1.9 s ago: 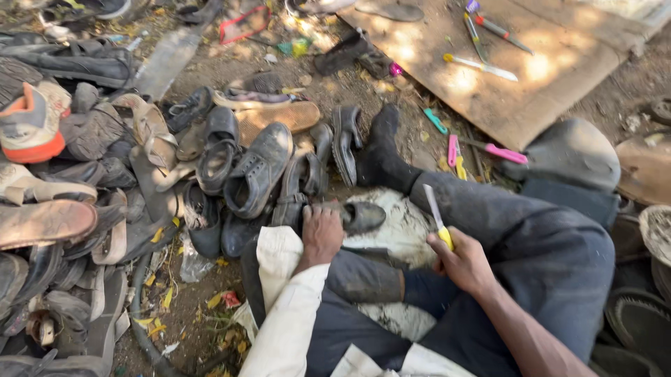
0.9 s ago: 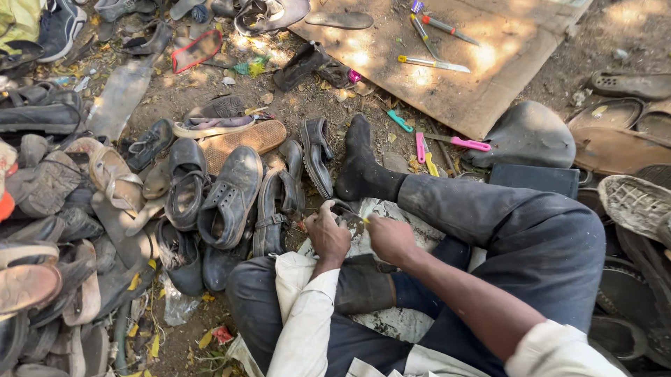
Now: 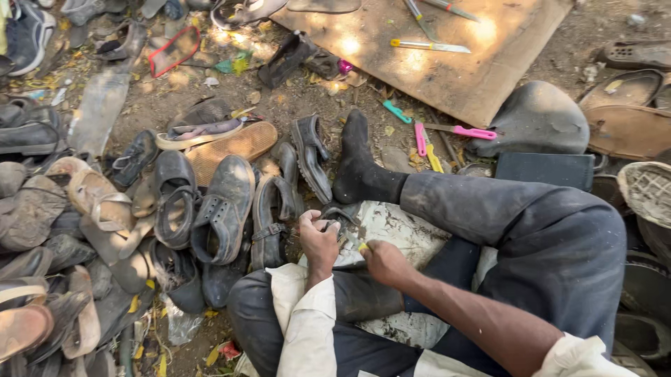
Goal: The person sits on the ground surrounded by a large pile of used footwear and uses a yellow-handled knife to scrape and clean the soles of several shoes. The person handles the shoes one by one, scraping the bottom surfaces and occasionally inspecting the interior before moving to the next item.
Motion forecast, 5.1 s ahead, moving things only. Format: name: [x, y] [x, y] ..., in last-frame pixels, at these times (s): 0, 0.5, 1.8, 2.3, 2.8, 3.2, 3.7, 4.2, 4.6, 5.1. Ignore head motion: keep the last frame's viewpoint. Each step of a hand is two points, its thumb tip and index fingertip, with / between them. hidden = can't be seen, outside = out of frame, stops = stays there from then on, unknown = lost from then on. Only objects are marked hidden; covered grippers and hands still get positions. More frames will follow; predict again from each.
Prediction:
yellow-handled knife: [361, 245] [362, 223] [351, 244] [356, 262] [388, 265] [389, 269] [371, 267] [380, 255] [398, 247] [369, 226]
small dusty black shoe: [335, 222] [341, 219] [344, 223] [347, 224] [372, 220] [378, 221] [373, 221] [383, 223] [386, 220] [358, 204]
left hand: [338, 222]/[319, 212] [346, 228]/[328, 206] [340, 228]/[329, 211] [350, 247]/[345, 237] [383, 220]/[375, 231] [376, 212]/[377, 211] [366, 210]/[369, 203] [364, 234]/[377, 220] [378, 238]/[376, 243] [361, 220]/[355, 219]
right hand: [361, 246]/[368, 252] [364, 228]/[369, 231] [350, 247]/[356, 253] [359, 268]/[363, 272] [391, 273]/[398, 272] [391, 277]/[397, 277] [369, 274]/[375, 277] [374, 254]/[378, 258] [392, 251]/[396, 250] [368, 236]/[373, 241]

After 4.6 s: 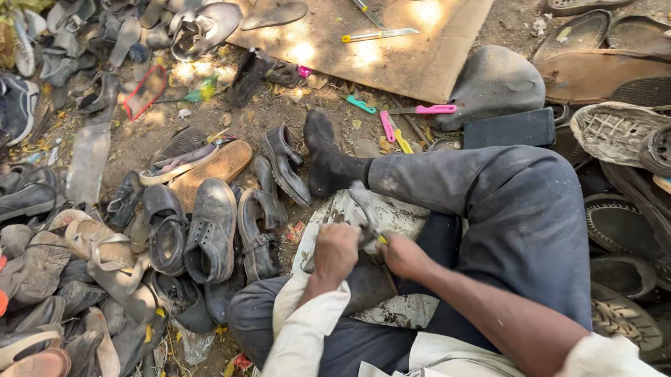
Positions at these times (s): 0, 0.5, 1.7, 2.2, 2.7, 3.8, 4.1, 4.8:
yellow-handled knife: [380, 239] [352, 224] [343, 248] [359, 257] [357, 237] [357, 289] [366, 262] [365, 244]
small dusty black shoe: [361, 215] [335, 205] [320, 221] [339, 228] [339, 219] [341, 224] [324, 220] [335, 212]
left hand: [356, 233]/[355, 239] [340, 219]/[335, 219] [316, 221]/[315, 218] [336, 254]/[325, 247] [337, 239]/[333, 228] [345, 226]/[342, 219] [327, 219]/[327, 220] [330, 211]/[331, 208]
right hand: [374, 244]/[379, 242] [353, 234]/[360, 237] [345, 266]/[353, 265] [360, 265]/[368, 274] [357, 241]/[362, 246] [354, 295]/[353, 311] [365, 266]/[365, 279] [365, 258]/[366, 270]

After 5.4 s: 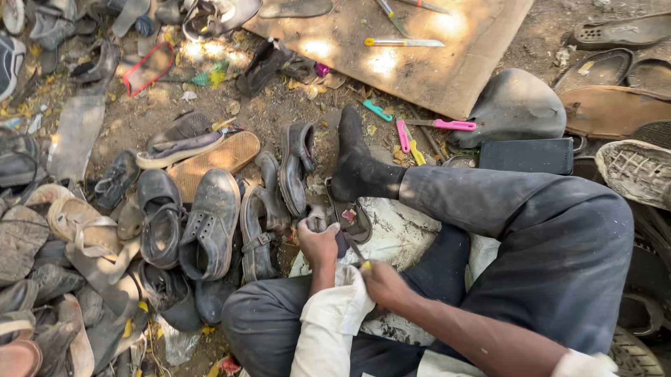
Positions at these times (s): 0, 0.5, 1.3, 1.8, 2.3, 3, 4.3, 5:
yellow-handled knife: [362, 260] [337, 214] [374, 233] [398, 255] [364, 241] [367, 229] [496, 191] [438, 199]
small dusty black shoe: [329, 227] [316, 223] [322, 241] [268, 267] [314, 229] hidden hidden hidden
black strap shoe with thick sole: [297, 168] [297, 168] [297, 168] [297, 168] [297, 168] [297, 168] [313, 205] [317, 239]
left hand: [336, 223]/[311, 217] [334, 223]/[326, 230] [325, 239]/[320, 245] [274, 254]/[281, 264] [328, 232]/[317, 224] [241, 46]/[165, 17] [312, 234]/[310, 219] [331, 254]/[325, 253]
right hand: [365, 271]/[362, 273] [341, 221]/[338, 219] [393, 247]/[378, 233] [404, 256]/[396, 249] [372, 246]/[365, 239] [364, 241]/[378, 234] [478, 202]/[475, 206] [446, 212]/[437, 225]

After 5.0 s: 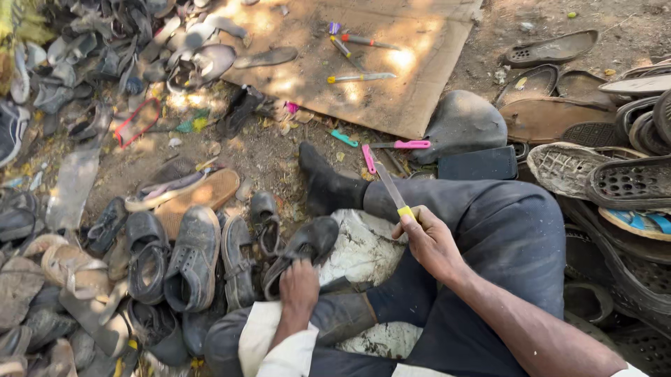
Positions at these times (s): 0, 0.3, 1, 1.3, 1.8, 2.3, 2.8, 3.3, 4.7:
yellow-handled knife: [399, 203] [409, 211] [315, 243] [335, 258] [318, 262] [327, 300] [327, 281] [343, 242] [351, 277]
black strap shoe with thick sole: [302, 254] [305, 245] [308, 244] [311, 241] [307, 240] [306, 241] [310, 241] [322, 223] [332, 228]
left hand: [314, 267]/[308, 267] [313, 256]/[309, 256] [315, 249]/[308, 253] [312, 248]/[306, 251] [308, 245]/[300, 250] [298, 237]/[298, 237] [311, 255]/[307, 259] [337, 232]/[327, 241] [320, 221]/[324, 214]
right hand: [407, 215]/[401, 228] [414, 226]/[409, 237] [326, 257]/[326, 251] [345, 268]/[349, 265] [316, 268]/[319, 275] [333, 310]/[339, 311] [330, 287]/[331, 296] [349, 253]/[354, 254] [343, 285]/[347, 285]

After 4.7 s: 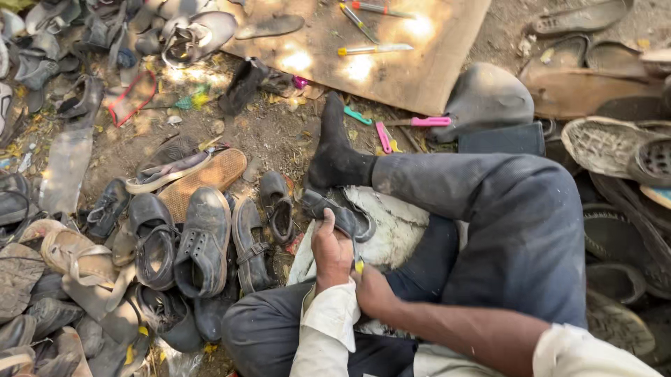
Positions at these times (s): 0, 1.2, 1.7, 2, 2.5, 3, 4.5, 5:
yellow-handled knife: [359, 263] [348, 222] [345, 238] [354, 262] [353, 255] [362, 243] [331, 229] [330, 273]
black strap shoe with thick sole: [338, 214] [320, 233] [316, 223] [315, 222] [320, 221] [332, 219] [298, 217] [280, 242]
left hand: [326, 208]/[330, 200] [339, 220]/[333, 218] [327, 216]/[320, 213] [314, 215]/[312, 211] [327, 259]/[321, 253] [353, 239]/[348, 241] [312, 244]/[296, 244] [287, 250]/[275, 258]
right hand: [351, 272]/[355, 271] [346, 224]/[351, 228] [342, 248]/[350, 254] [357, 271]/[366, 276] [351, 259]/[362, 267] [361, 248]/[371, 262] [340, 250]/[341, 248] [337, 276]/[323, 265]

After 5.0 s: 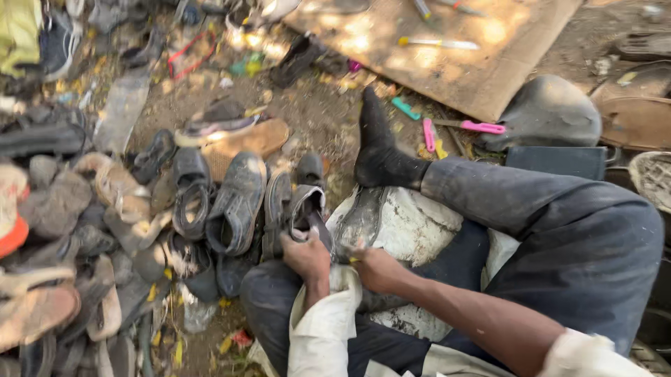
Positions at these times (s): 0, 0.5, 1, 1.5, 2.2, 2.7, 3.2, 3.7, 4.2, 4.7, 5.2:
yellow-handled knife: [353, 258] [360, 259] [378, 263] [315, 241] [312, 243] [379, 250] [376, 245] [381, 224] [371, 213] [405, 213] [455, 213]
black strap shoe with thick sole: [311, 218] [302, 239] [281, 249] [275, 253] [276, 249] [282, 211] [326, 218] hidden hidden hidden hidden
small black strap shoe: [309, 173] [309, 173] [309, 173] [309, 173] [309, 173] [309, 173] [309, 173] [309, 173] [309, 173] [314, 187] [344, 204]
dusty grey shoe sole: [360, 220] [360, 220] [360, 220] [360, 220] [360, 220] [360, 220] [360, 220] [360, 220] [361, 221] outside hidden
left hand: [317, 227]/[304, 233] [306, 246]/[295, 254] [285, 257]/[276, 268] [285, 257]/[276, 263] [268, 257]/[262, 265] [314, 223]/[307, 231] [309, 230]/[301, 223] outside [319, 226]/[306, 217] [327, 203]/[318, 202] [347, 229]/[344, 221]
right hand: [360, 262]/[348, 249] [369, 267]/[352, 250] [386, 273]/[369, 252] [331, 270]/[326, 240] [327, 278]/[320, 242] [385, 264]/[378, 247] [380, 248]/[372, 232] [381, 236]/[385, 222] [368, 235]/[373, 232] [468, 181]/[470, 174] [453, 227]/[442, 231]

